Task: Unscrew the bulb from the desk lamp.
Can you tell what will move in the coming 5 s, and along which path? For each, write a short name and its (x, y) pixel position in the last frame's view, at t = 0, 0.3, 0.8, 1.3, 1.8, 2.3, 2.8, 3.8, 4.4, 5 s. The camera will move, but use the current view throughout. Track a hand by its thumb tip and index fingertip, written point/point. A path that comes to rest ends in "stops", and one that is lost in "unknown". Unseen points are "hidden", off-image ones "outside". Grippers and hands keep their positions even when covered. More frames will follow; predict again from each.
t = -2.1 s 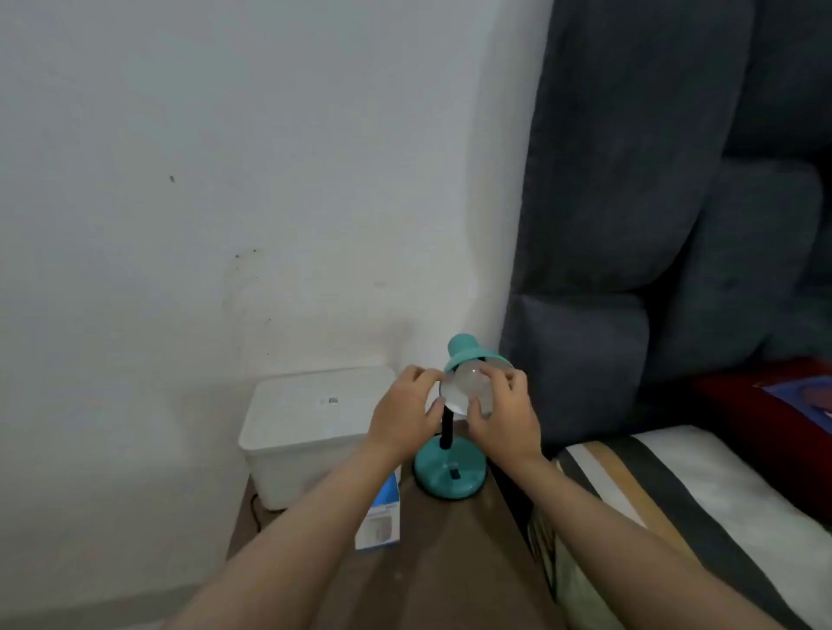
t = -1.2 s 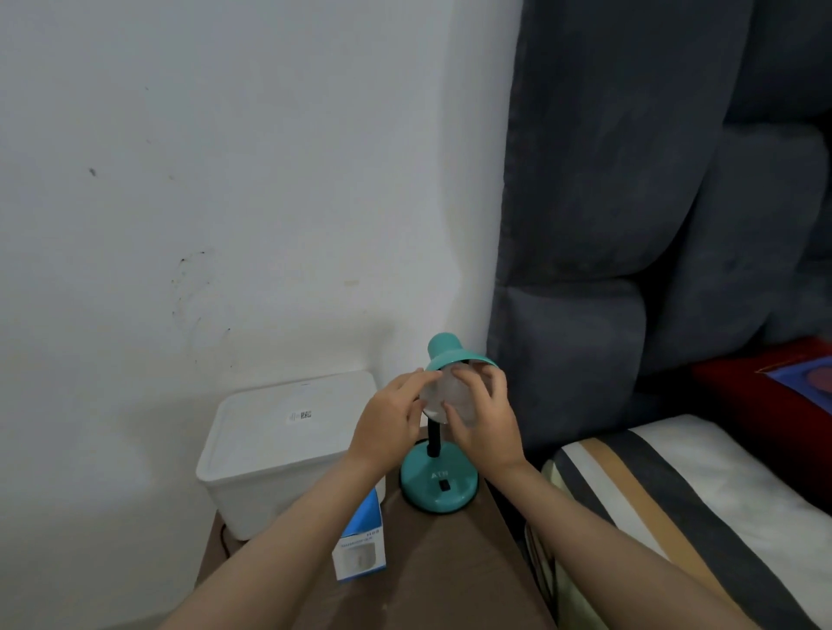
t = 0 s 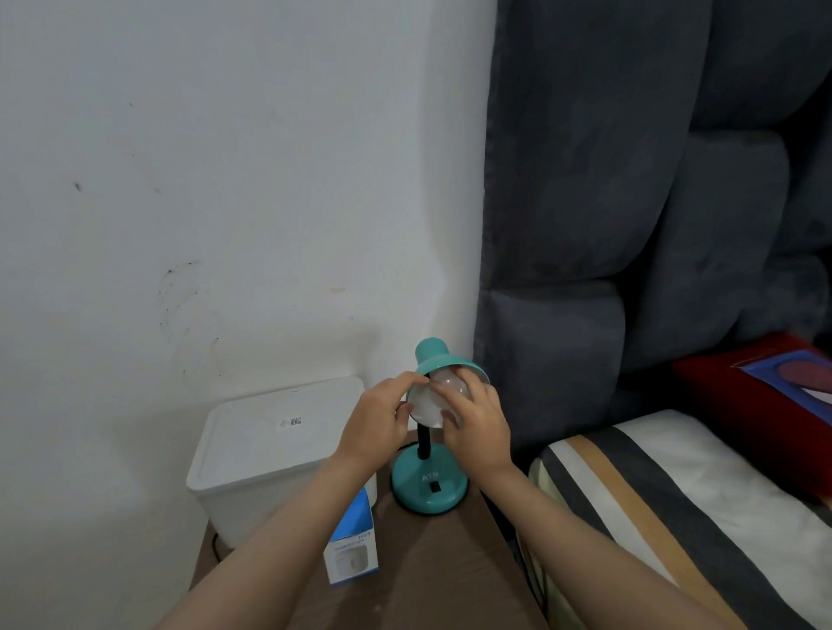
right hand: (445, 415)/(432, 379) (434, 398)/(457, 371) (436, 402)/(455, 370) (447, 415)/(433, 376) (434, 398)/(457, 368) (434, 398)/(459, 367) (431, 411)/(458, 368) (443, 409)/(449, 374) (441, 410)/(454, 371) (435, 397)/(460, 370)

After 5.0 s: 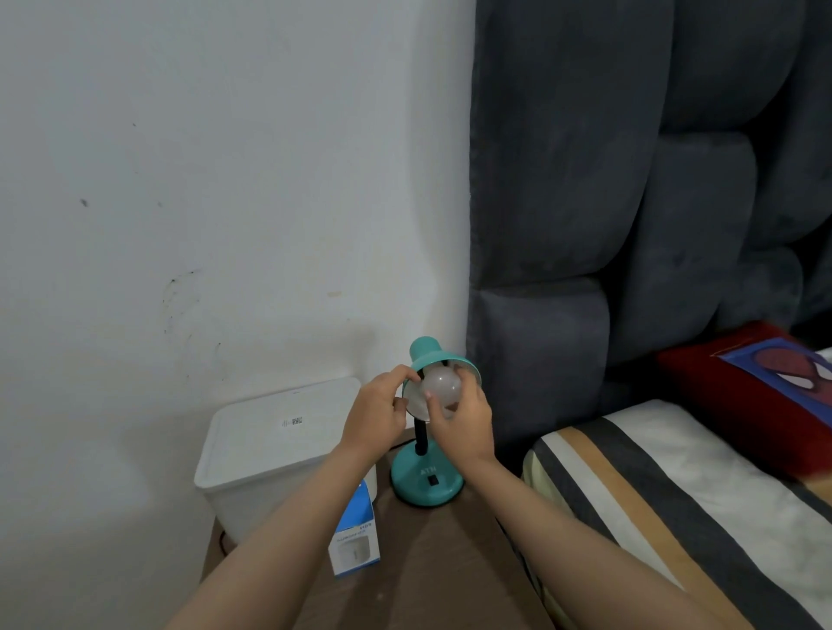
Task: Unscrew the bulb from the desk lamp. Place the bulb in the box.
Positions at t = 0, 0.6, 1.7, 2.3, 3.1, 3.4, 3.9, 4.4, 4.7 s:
white light bulb: (441, 386) (441, 388) (446, 396) (409, 518) (378, 529) (371, 536) stops
left hand: (398, 403)/(418, 382) (399, 403)/(419, 382) (401, 403)/(418, 383) (352, 504)/(342, 485) (349, 516)/(324, 492) (347, 521)/(331, 512) (341, 538)/(326, 515) (342, 536)/(326, 511) (344, 536)/(322, 499)
right hand: (429, 391)/(451, 366) (442, 410)/(433, 371) (440, 416)/(442, 385) (409, 534)/(425, 504) (387, 523)/(397, 494) (372, 520)/(370, 492) (373, 529)/(369, 505) (374, 527)/(370, 504) (377, 525)/(368, 489)

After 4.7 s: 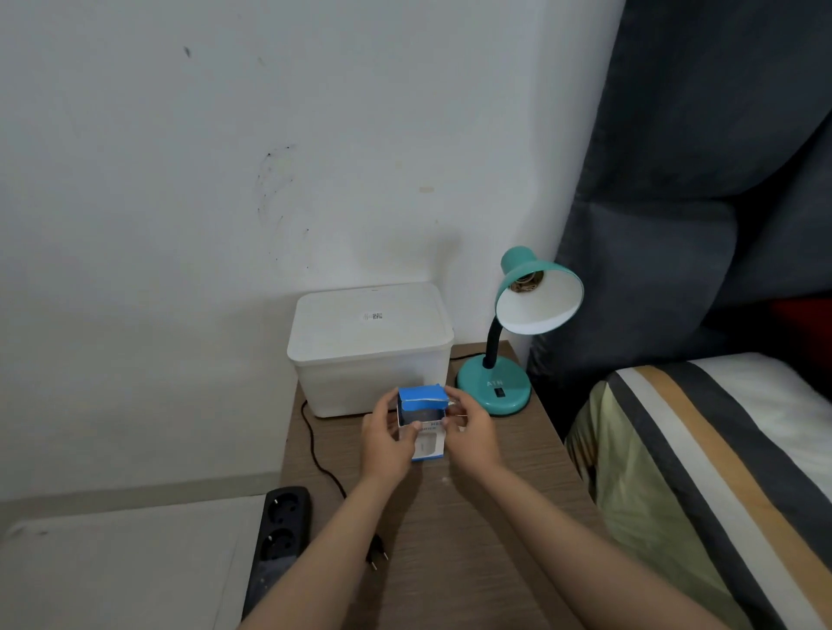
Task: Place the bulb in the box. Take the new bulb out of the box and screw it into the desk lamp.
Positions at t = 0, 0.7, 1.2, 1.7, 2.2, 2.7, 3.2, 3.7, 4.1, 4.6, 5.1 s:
white light bulb: hidden (419, 406) (417, 403) (439, 378) (476, 401) (457, 419) (462, 427) (551, 385) (575, 323) (540, 303) (539, 303)
blue and white bulb carton: (424, 421) (420, 424) (421, 427) (421, 422) (423, 422) (421, 422) (423, 422) (449, 443) (455, 423) stops
left hand: (418, 424)/(399, 389) (423, 426)/(402, 373) (421, 428)/(400, 378) (419, 427)/(400, 379) (420, 426)/(413, 398) (417, 425)/(402, 391) (417, 423)/(402, 395) (466, 388)/(444, 357) (515, 319)/(524, 273) (492, 304)/(523, 271) (496, 303)/(522, 275)
right hand: (451, 419)/(445, 387) (429, 407)/(432, 386) (409, 414)/(423, 394) (431, 381)/(446, 352) (451, 388)/(455, 395) (438, 412)/(437, 401) (435, 420)/(439, 401) (524, 389)/(547, 371) (551, 333)/(586, 310) (516, 317)/(546, 288) (524, 323)/(545, 296)

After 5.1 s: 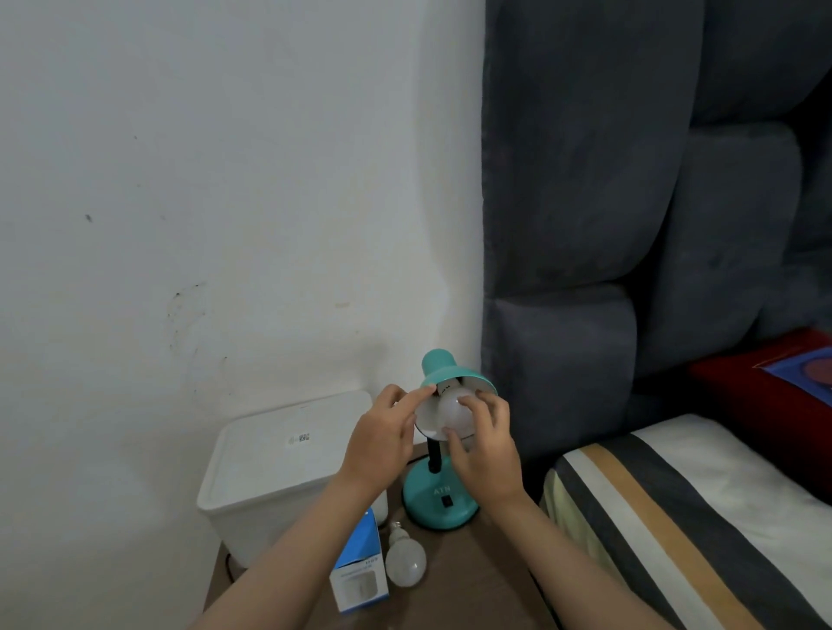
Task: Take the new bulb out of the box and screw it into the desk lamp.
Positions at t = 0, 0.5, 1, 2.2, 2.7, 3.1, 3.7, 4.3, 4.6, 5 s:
right hand: (445, 430)/(460, 400) (436, 430)/(460, 400) (445, 411)/(475, 399) (448, 408)/(472, 395) (443, 424)/(463, 398) stops

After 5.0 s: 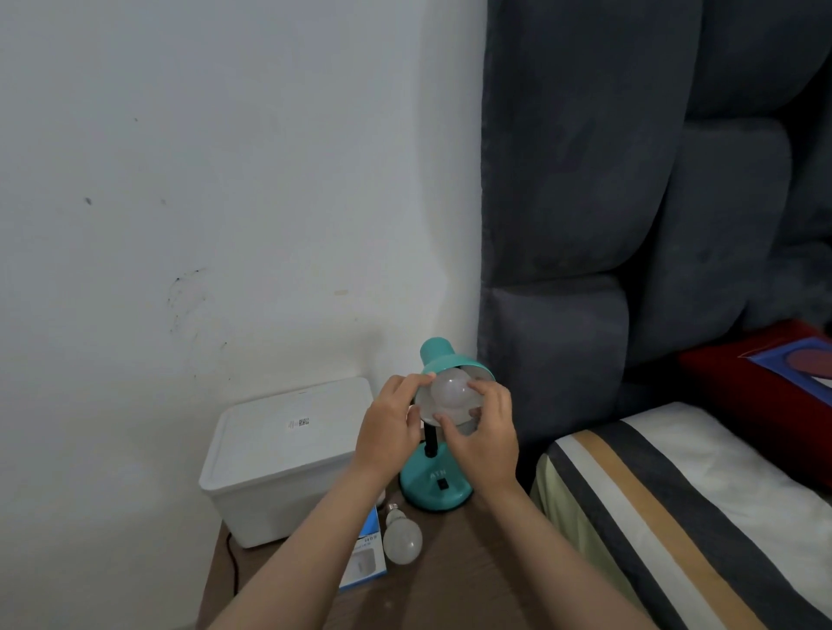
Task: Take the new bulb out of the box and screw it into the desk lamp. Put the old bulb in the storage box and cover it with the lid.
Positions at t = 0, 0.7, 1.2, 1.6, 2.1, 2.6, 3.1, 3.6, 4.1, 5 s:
white storage box lid: (291, 429) (291, 429) (291, 429) (291, 429) (291, 429) (291, 429) (291, 429) (291, 429) (291, 429) (308, 425)
left hand: (412, 408)/(434, 378) (413, 406)/(432, 377) (412, 406)/(433, 377) (413, 406)/(433, 377) (412, 405)/(433, 377) (413, 406)/(432, 378) (413, 406)/(433, 378) (414, 404)/(433, 377) (406, 438)/(401, 393) (271, 476)/(222, 449)
right hand: (439, 414)/(465, 386) (438, 399)/(465, 379) (442, 392)/(470, 384) (443, 396)/(466, 377) (439, 401)/(468, 375) (436, 408)/(460, 373) (442, 404)/(461, 374) (442, 402)/(461, 373) (445, 416)/(456, 383) (325, 458)/(365, 407)

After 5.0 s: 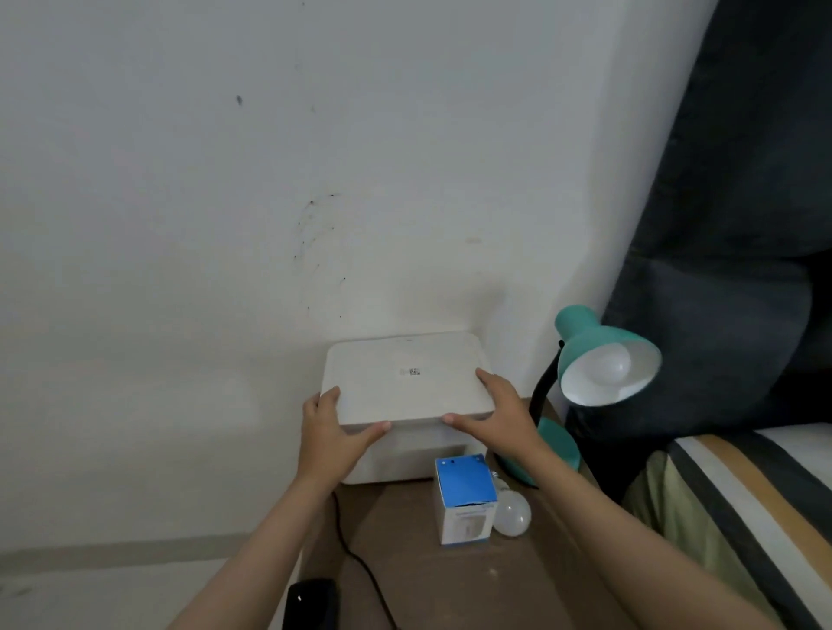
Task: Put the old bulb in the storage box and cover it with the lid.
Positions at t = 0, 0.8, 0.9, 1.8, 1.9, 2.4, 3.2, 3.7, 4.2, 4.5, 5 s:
white light bulb: (510, 509) (510, 509) (510, 509) (510, 509) (510, 509) (530, 479) (424, 370) stops
white storage box lid: (408, 377) (514, 559) (542, 603) outside outside outside outside outside (528, 614) (522, 598) (418, 435)
left hand: (388, 424)/(335, 387) outside outside (418, 528)/(375, 481) (399, 476)/(350, 434) (381, 409)/(319, 386) (383, 407)/(321, 383) (404, 459)/(335, 439) outside outside (382, 531)/(361, 518)
right hand: (445, 416)/(480, 369) outside/(651, 613) outside (529, 566)/(526, 509) (522, 552)/(515, 491) (516, 498)/(534, 467) (433, 377)/(432, 342) (507, 525)/(493, 484) outside outside (501, 510)/(528, 466)

